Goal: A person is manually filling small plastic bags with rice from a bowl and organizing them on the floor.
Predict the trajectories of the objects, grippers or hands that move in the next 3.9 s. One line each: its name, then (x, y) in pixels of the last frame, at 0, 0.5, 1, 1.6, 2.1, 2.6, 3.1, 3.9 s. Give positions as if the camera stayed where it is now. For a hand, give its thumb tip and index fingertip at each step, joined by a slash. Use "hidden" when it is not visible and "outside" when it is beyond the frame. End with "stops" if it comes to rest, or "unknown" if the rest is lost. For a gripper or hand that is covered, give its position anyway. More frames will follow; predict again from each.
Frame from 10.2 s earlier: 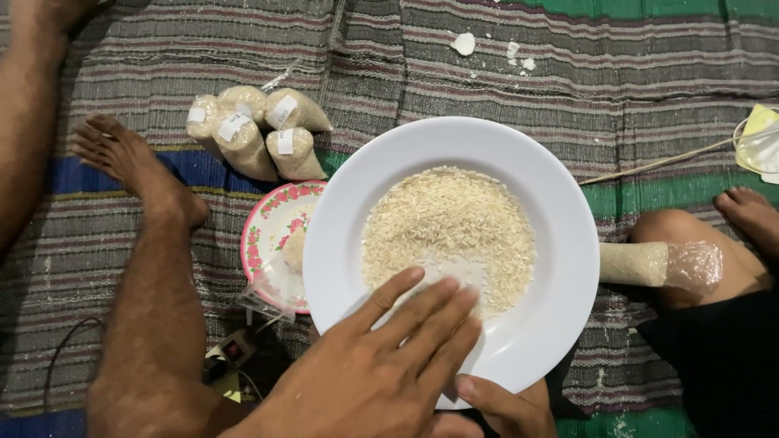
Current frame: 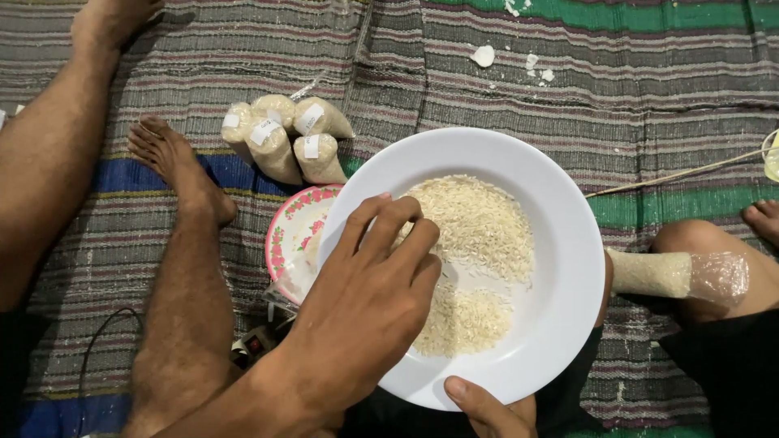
white plate of rice: hidden hidden (457, 280) (443, 277) (440, 275) (437, 274) (439, 277) (530, 220)
left hand: (424, 286)/(420, 267) (438, 293)/(431, 281) (438, 298)/(434, 286) (442, 284)/(437, 273) (438, 303)/(437, 287) (431, 302)/(432, 285) (435, 291)/(437, 268) (272, 222)/(282, 213)

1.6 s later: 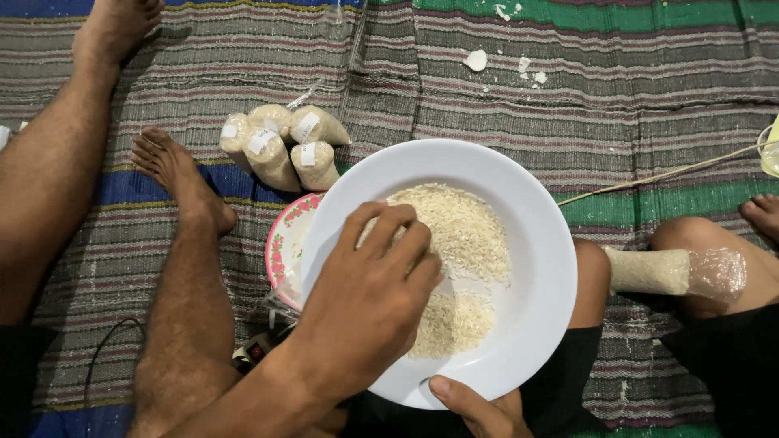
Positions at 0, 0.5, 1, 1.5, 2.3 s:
white plate of rice: (438, 274) (436, 272) (432, 271) (434, 274) (524, 215)
left hand: (433, 280)/(429, 269) (431, 299)/(429, 283) (424, 299)/(425, 282) (427, 288)/(429, 264) (268, 223)/(278, 214)
right hand: (449, 400)/(464, 315) (446, 397)/(458, 313) (439, 397)/(447, 321) (446, 398)/(461, 311) (500, 333)/(537, 257)

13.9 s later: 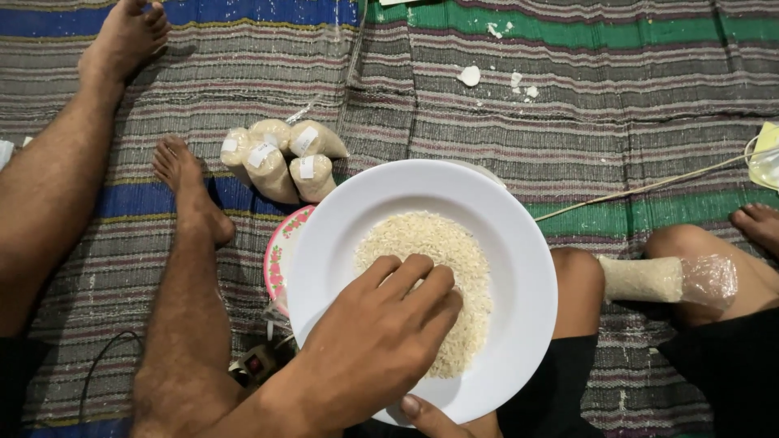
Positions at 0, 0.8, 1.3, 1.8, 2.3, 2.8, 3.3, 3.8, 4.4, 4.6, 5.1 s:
left hand: (440, 330)/(453, 296) (431, 325)/(438, 303) (434, 307)/(429, 299) (439, 302)/(429, 296) (419, 292)/(417, 283) (420, 316)/(417, 299) (419, 314)/(430, 297) (415, 311)/(429, 295) (413, 314)/(422, 298) (415, 314)/(430, 297) (419, 307)/(428, 296)

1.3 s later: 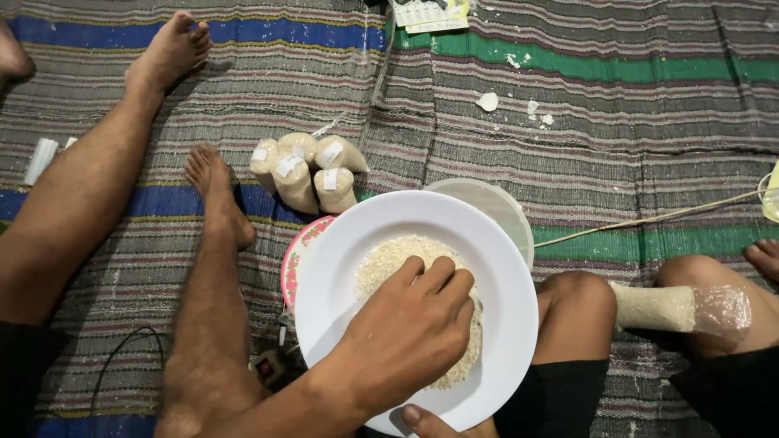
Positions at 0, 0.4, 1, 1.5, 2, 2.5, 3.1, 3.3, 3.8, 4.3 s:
left hand: (445, 318)/(440, 309) (450, 313)/(440, 307) (431, 302)/(429, 293) (431, 326)/(428, 309) (430, 324)/(441, 307) (427, 320)/(440, 305) (425, 323)/(434, 308) (426, 324)/(441, 308) (431, 316)/(439, 306) (435, 318)/(442, 309)

